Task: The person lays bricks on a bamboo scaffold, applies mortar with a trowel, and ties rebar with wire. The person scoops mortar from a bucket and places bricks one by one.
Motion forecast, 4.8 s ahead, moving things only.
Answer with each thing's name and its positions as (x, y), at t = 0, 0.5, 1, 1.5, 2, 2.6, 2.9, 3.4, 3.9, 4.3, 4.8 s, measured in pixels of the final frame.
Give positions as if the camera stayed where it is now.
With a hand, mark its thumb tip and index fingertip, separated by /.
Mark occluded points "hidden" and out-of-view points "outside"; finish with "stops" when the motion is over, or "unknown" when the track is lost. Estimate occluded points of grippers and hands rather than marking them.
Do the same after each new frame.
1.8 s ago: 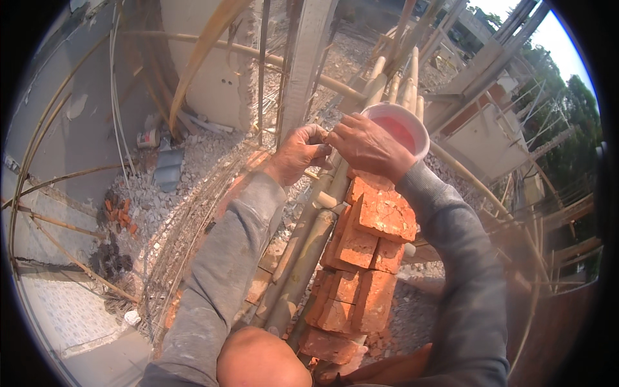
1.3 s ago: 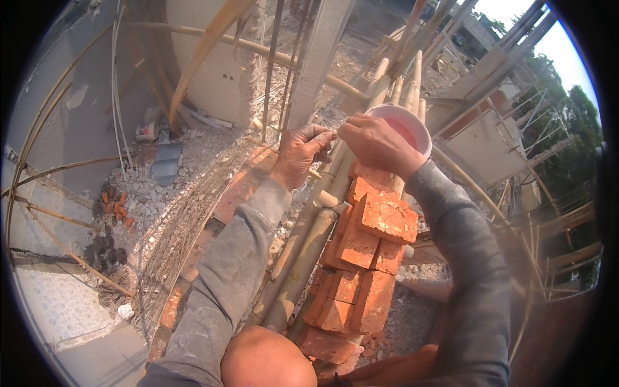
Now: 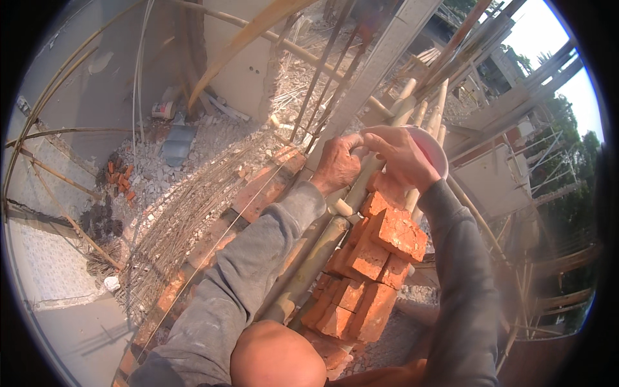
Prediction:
thin white string line: (356, 141) (322, 144) (326, 136) (327, 137) (329, 122) (298, 141) (298, 134) (301, 128) (311, 129) (326, 119) (321, 127)
left hand: (369, 146)/(368, 145) (347, 131)/(346, 131) (353, 115)/(344, 107) (361, 124)/(343, 102) (370, 117)/(358, 92) (323, 126)/(319, 121) (325, 118)/(321, 117) (330, 113)/(326, 111) (346, 125)/(332, 97) (357, 124)/(341, 96) (326, 167)/(321, 157)
right hand: (367, 146)/(363, 141) (383, 126)/(380, 129) (390, 71)/(391, 63) (401, 107)/(398, 108) (395, 126)/(394, 126) (390, 102)/(389, 102) (385, 84)/(384, 86) (394, 99)/(391, 101) (386, 142)/(385, 144) (354, 118)/(351, 128) (346, 103)/(336, 105)

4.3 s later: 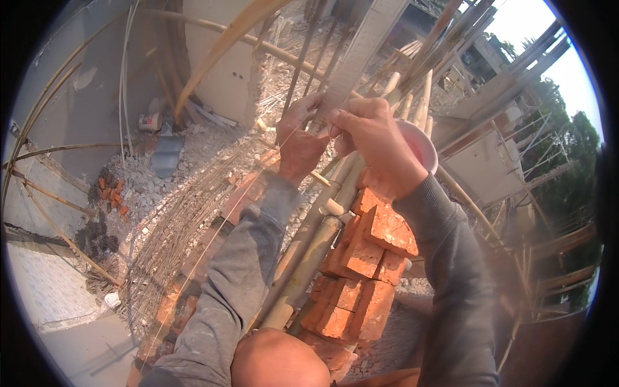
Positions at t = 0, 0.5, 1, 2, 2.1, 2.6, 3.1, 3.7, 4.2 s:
thin white string line: (308, 120) (305, 128) (303, 83) (319, 76) (320, 75) (312, 72) (320, 84) (321, 86) (329, 83)
left hand: (340, 122)/(322, 95) (311, 169)/(305, 158) (309, 71)/(306, 68) (318, 70)/(316, 66) (318, 73)/(318, 68) (316, 76)/(313, 71) (345, 82)/(339, 68) (350, 82)/(342, 71) (353, 82)/(341, 73)
right hand: (335, 116)/(334, 127) (327, 102)/(317, 104) (318, 92)/(308, 89) (349, 70)/(338, 66) (346, 71)/(336, 68) (344, 70)/(334, 69) (351, 88)/(346, 87) (349, 104)/(342, 96) (356, 92)/(344, 86)

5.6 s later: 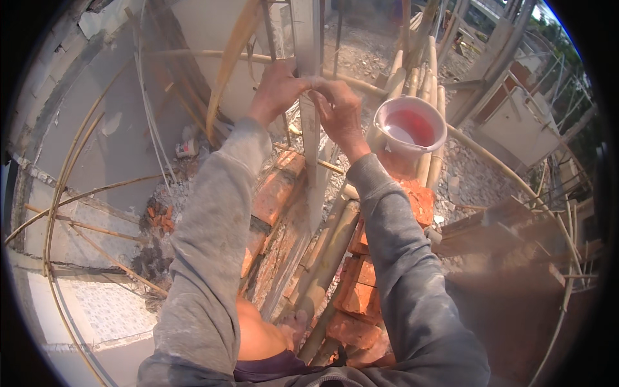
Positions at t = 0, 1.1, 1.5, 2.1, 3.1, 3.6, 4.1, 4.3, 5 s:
thin white string line: (305, 85) (262, 153) hidden hidden hidden hidden hidden hidden hidden
left hand: (320, 81)/(310, 76) (425, 256)/(425, 250) (426, 318)/(438, 307) (464, 374)/(492, 347) outside/(192, 380) outside outside (145, 385)/(149, 381) (240, 351)/(259, 321)
right hand: (313, 92)/(318, 82) (397, 184)/(396, 181) (399, 186)/(403, 172) (394, 194)/(395, 181) outside/(446, 369) unknown

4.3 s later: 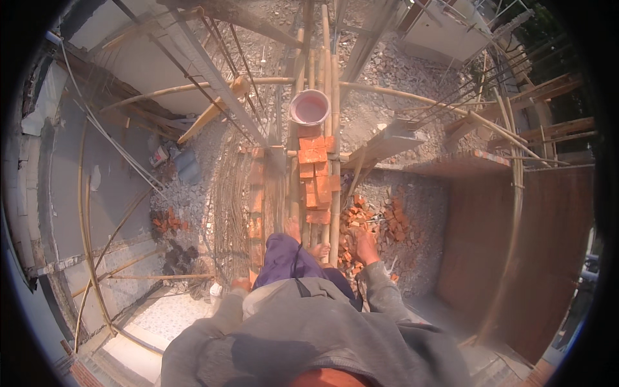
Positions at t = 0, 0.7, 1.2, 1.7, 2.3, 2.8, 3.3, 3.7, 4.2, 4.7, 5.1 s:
left hand: (247, 282)/(248, 280) (275, 221)/(275, 214) (265, 228)/(267, 223) (278, 216)/(278, 212) (353, 209)/(353, 205) (379, 271)/(381, 268) (354, 278)/(355, 274) (373, 275)/(373, 272) (365, 334)/(366, 331) (326, 355)/(326, 352) (322, 336)/(320, 334)
right hand: (349, 240)/(350, 237) (345, 318)/(341, 321) (332, 324)/(328, 325) (317, 317)/(312, 318) (269, 299)/(267, 299) (252, 292)/(250, 290) (249, 298)/(246, 298) (249, 282)/(247, 279) (263, 287)/(264, 282) (250, 289)/(253, 284) (253, 279)/(252, 275)

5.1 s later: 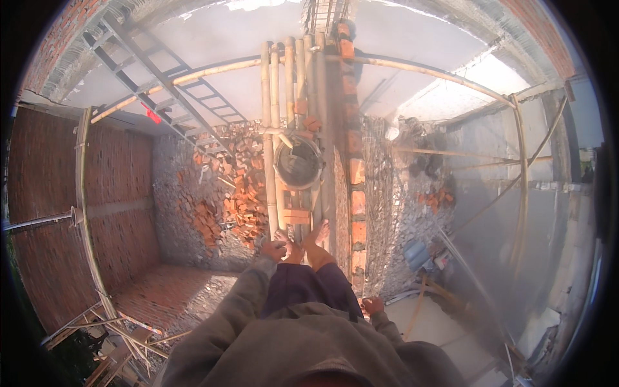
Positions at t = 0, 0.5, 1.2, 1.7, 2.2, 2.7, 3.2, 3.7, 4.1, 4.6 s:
mortar bucket: (298, 163) (298, 163) (298, 163) (298, 163) (299, 162) (285, 118) (286, 82) (286, 79) (286, 76) (287, 72)
red clay brick: (296, 217) (296, 217) (296, 217) (296, 217) (296, 217) (296, 217) (296, 217) (296, 217) (298, 214) (325, 187)
red clay brick: (291, 187) (291, 187) (291, 187) (291, 187) (291, 187) (291, 187) (291, 187) (291, 187) (293, 193) (266, 159)
left hand: (285, 246)/(286, 241) (267, 244)/(268, 243) (283, 177)/(281, 174) (300, 149)/(299, 144) (295, 179)/(296, 174) (285, 108)/(288, 98) (283, 73)/(289, 58) (292, 154)/(298, 141) (291, 198)/(294, 189) (272, 163)/(263, 161)
right hand: (362, 301)/(364, 300) (363, 291)/(360, 292) (367, 289)/(363, 290) (334, 316)/(331, 319) (328, 281)/(322, 286) (324, 246)/(321, 250) (335, 284)/(333, 285) (303, 221)/(319, 222) (304, 209)/(314, 216) (329, 189)/(343, 193)

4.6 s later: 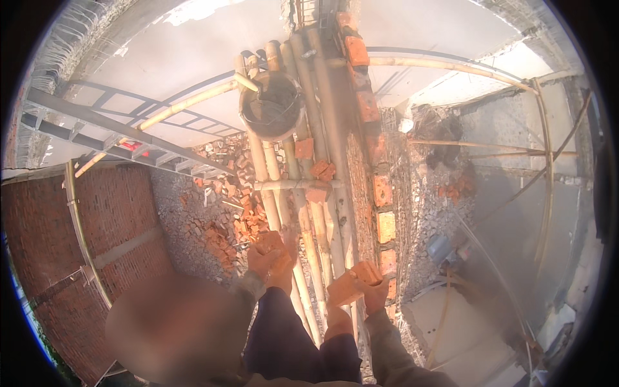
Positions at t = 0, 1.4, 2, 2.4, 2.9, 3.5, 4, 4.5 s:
red clay brick: (352, 283) (349, 150) (313, 114) (314, 116) (313, 113) (312, 110) stops
red clay brick: (271, 246) (312, 141) (296, 70) (309, 84) (305, 80) (305, 80) (305, 80) hidden
left hand: (279, 254)/(267, 252) (329, 135)/(328, 121) (295, 66)/(296, 65) (303, 79)/(307, 75) (303, 72)/(314, 69) (213, 104)/(208, 99) (233, 96)/(238, 94) (239, 88)/(244, 84)
right hand: (356, 282)/(373, 277) (339, 159)/(363, 155) (311, 109)/(314, 101) (312, 111)/(316, 105) (317, 109)/(322, 103) (308, 92)/(313, 87) (300, 113)/(300, 111) (265, 65)/(256, 56)

